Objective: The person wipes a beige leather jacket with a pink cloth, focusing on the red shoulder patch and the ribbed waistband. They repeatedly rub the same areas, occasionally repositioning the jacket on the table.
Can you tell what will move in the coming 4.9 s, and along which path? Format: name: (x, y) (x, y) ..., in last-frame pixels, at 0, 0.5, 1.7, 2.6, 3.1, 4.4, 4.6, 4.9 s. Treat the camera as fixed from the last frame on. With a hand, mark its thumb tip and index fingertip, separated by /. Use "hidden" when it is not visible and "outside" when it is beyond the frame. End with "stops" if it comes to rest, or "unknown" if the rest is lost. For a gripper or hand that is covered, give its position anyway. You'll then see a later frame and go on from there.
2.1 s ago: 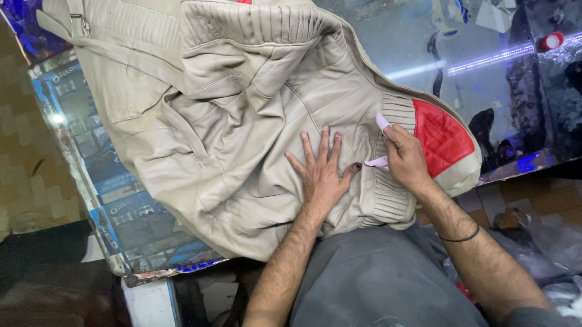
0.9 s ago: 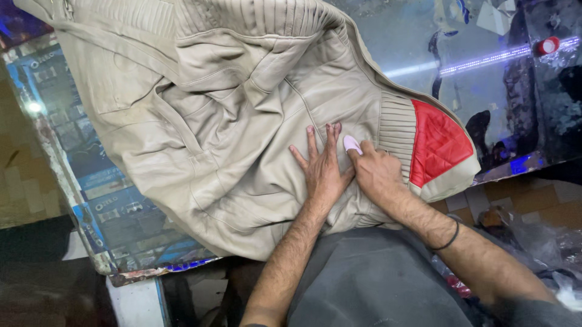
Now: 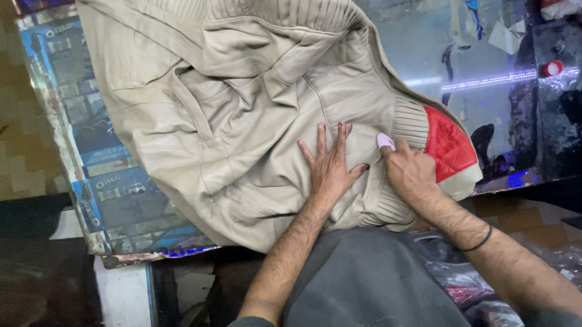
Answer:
pink cloth: (386, 143) (362, 153) (366, 155) (360, 156) (353, 141) (356, 152) (356, 134) (353, 149)
left hand: (364, 169)/(340, 122) (363, 170)/(341, 122) (363, 173)/(346, 125) (356, 169)/(346, 133) (355, 172)/(343, 131) (356, 172)/(345, 126) (357, 171)/(344, 124) (358, 170)/(336, 122)
right hand: (384, 164)/(380, 152) (374, 164)/(365, 154) (371, 166)/(362, 155) (372, 170)/(359, 160) (359, 165)/(352, 154) (361, 168)/(354, 155) (363, 157)/(355, 143) (365, 161)/(355, 154)

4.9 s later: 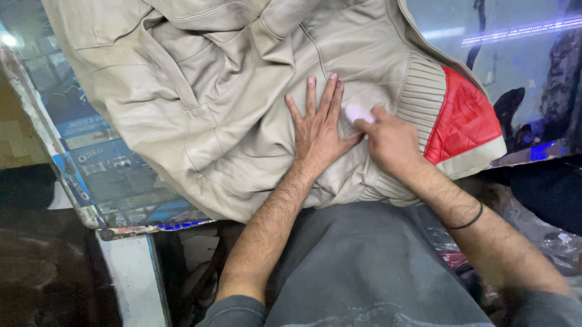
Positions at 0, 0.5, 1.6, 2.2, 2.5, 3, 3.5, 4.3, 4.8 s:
pink cloth: (357, 114) (358, 113) (348, 98) (480, 119) outside outside outside outside (521, 88)
left hand: (361, 137)/(339, 82) (360, 140)/(337, 81) (353, 142)/(331, 87) (343, 134)/(330, 94) (361, 137)/(334, 101) (354, 129)/(332, 99) (335, 128)/(324, 101) (340, 128)/(328, 101) (333, 125)/(316, 93)
right hand: (369, 128)/(359, 119) (378, 125)/(364, 112) (363, 122)/(347, 111) (487, 110)/(481, 95) outside outside outside outside (537, 68)/(525, 49)

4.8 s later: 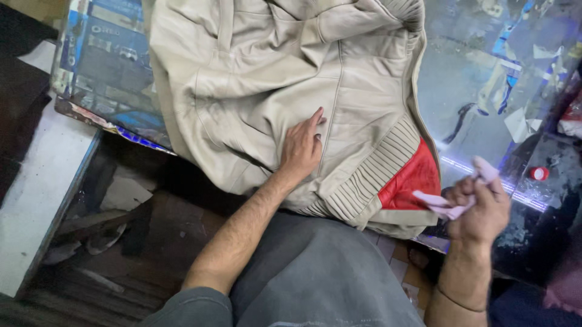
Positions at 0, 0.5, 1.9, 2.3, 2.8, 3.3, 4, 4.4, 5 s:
pink cloth: (459, 193) (354, 150) (338, 143) (343, 136) (343, 138) (346, 133) (332, 161) (330, 173) (331, 161)
left hand: (317, 141)/(319, 107) (345, 173)/(319, 120) (343, 185)/(320, 123) (343, 186)/(319, 124) (342, 186)/(320, 124) (337, 182)/(322, 129) (331, 185)/(322, 129) stops
right hand: (475, 184)/(473, 167) (360, 151)/(351, 144) (349, 158)/(339, 149) (348, 161)/(339, 151) (348, 162)/(341, 150) (350, 160)/(339, 149) (346, 174)/(330, 166) (344, 179)/(334, 173) (344, 179)/(329, 172)

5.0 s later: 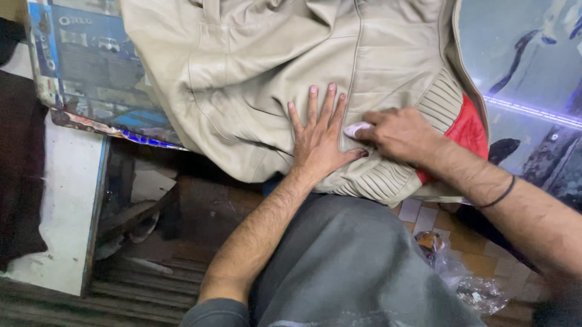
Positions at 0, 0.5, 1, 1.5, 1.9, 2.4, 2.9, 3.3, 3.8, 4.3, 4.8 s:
pink cloth: (357, 130) (354, 154) (351, 146) (357, 125) (367, 104) (366, 106) (357, 113) (357, 108) (354, 114) (369, 94) (377, 82)
left hand: (361, 156)/(342, 94) (346, 170)/(342, 117) (348, 169)/(342, 114) (345, 170)/(339, 112) (347, 170)/(337, 111) (348, 157)/(337, 107) (346, 153)/(337, 93) (347, 153)/(335, 94) (344, 147)/(336, 94) (359, 116)/(363, 48) (363, 118)/(368, 56)
right hand: (374, 148)/(356, 142) (367, 166)/(354, 157) (356, 167)/(348, 153) (357, 157)/(352, 144) (368, 137)/(359, 122) (372, 131)/(360, 114) (366, 127)/(354, 113) (367, 121)/(353, 105) (363, 131)/(353, 114) (367, 117)/(364, 101) (372, 105)/(371, 85)

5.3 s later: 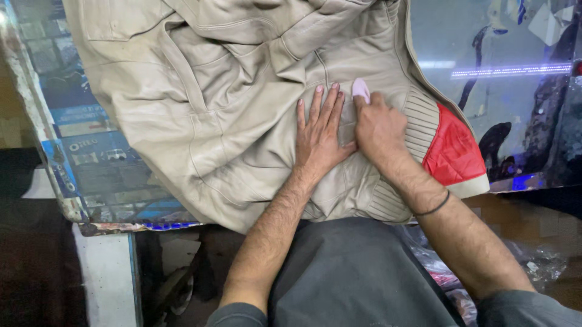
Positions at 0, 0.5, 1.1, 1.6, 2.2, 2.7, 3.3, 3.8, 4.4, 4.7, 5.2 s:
pink cloth: (361, 90) (363, 107) (361, 130) (362, 117) (359, 123) (355, 108) (381, 125) (387, 152) (356, 128) (348, 120) (377, 124)
left hand: (355, 144)/(341, 93) (358, 142)/(344, 91) (355, 143)/(344, 93) (354, 146)/(341, 94) (353, 146)/(340, 95) (350, 147)/(337, 96) (328, 129)/(322, 92) (336, 134)/(325, 95) (350, 158)/(345, 129) (347, 160)/(344, 132) (356, 144)/(352, 117)
right hand: (366, 120)/(359, 104) (365, 125)/(359, 110) (371, 144)/(362, 130) (362, 145)/(357, 124) (358, 138)/(354, 121) (355, 140)/(350, 123) (384, 117)/(379, 113) (392, 144)/(386, 144) (362, 145)/(352, 128) (357, 136)/(348, 123) (381, 140)/(374, 126)

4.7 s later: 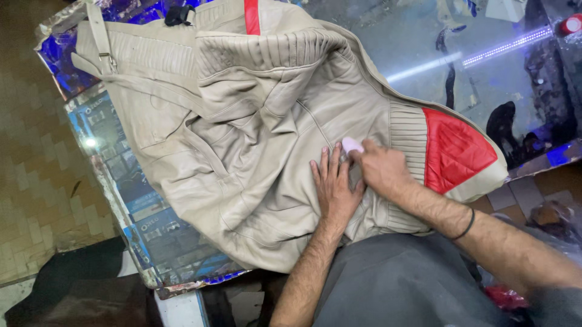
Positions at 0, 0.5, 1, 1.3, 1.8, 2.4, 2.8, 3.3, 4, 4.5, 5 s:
beige leather jacket with red patches: (277, 138) (277, 138) (277, 138) (277, 138) (277, 138) (277, 138) (285, 143) (288, 138) (277, 127) (280, 130) (284, 126)
pink cloth: (352, 146) (380, 142) (363, 136) (365, 126) (370, 147) (363, 131) (358, 109) (386, 106) (396, 104) (397, 101) (392, 104)
left hand: (363, 182)/(351, 158) (366, 165)/(354, 143) (375, 169)/(348, 131) (375, 168)/(348, 130) (370, 164)/(348, 129) (364, 162)/(344, 131) (314, 104)/(315, 73) (224, 0)/outside (260, 19)/outside (358, 100)/(367, 69) (281, 59)/(293, 25)
right hand: (365, 158)/(353, 149) (389, 155)/(378, 144) (376, 157)/(366, 146) (375, 152)/(370, 142) (375, 160)/(371, 145) (372, 154)/(363, 138) (366, 110)/(364, 112) (392, 94)/(386, 79) (402, 96)/(402, 71) (400, 93)/(402, 69) (398, 97)/(397, 73)

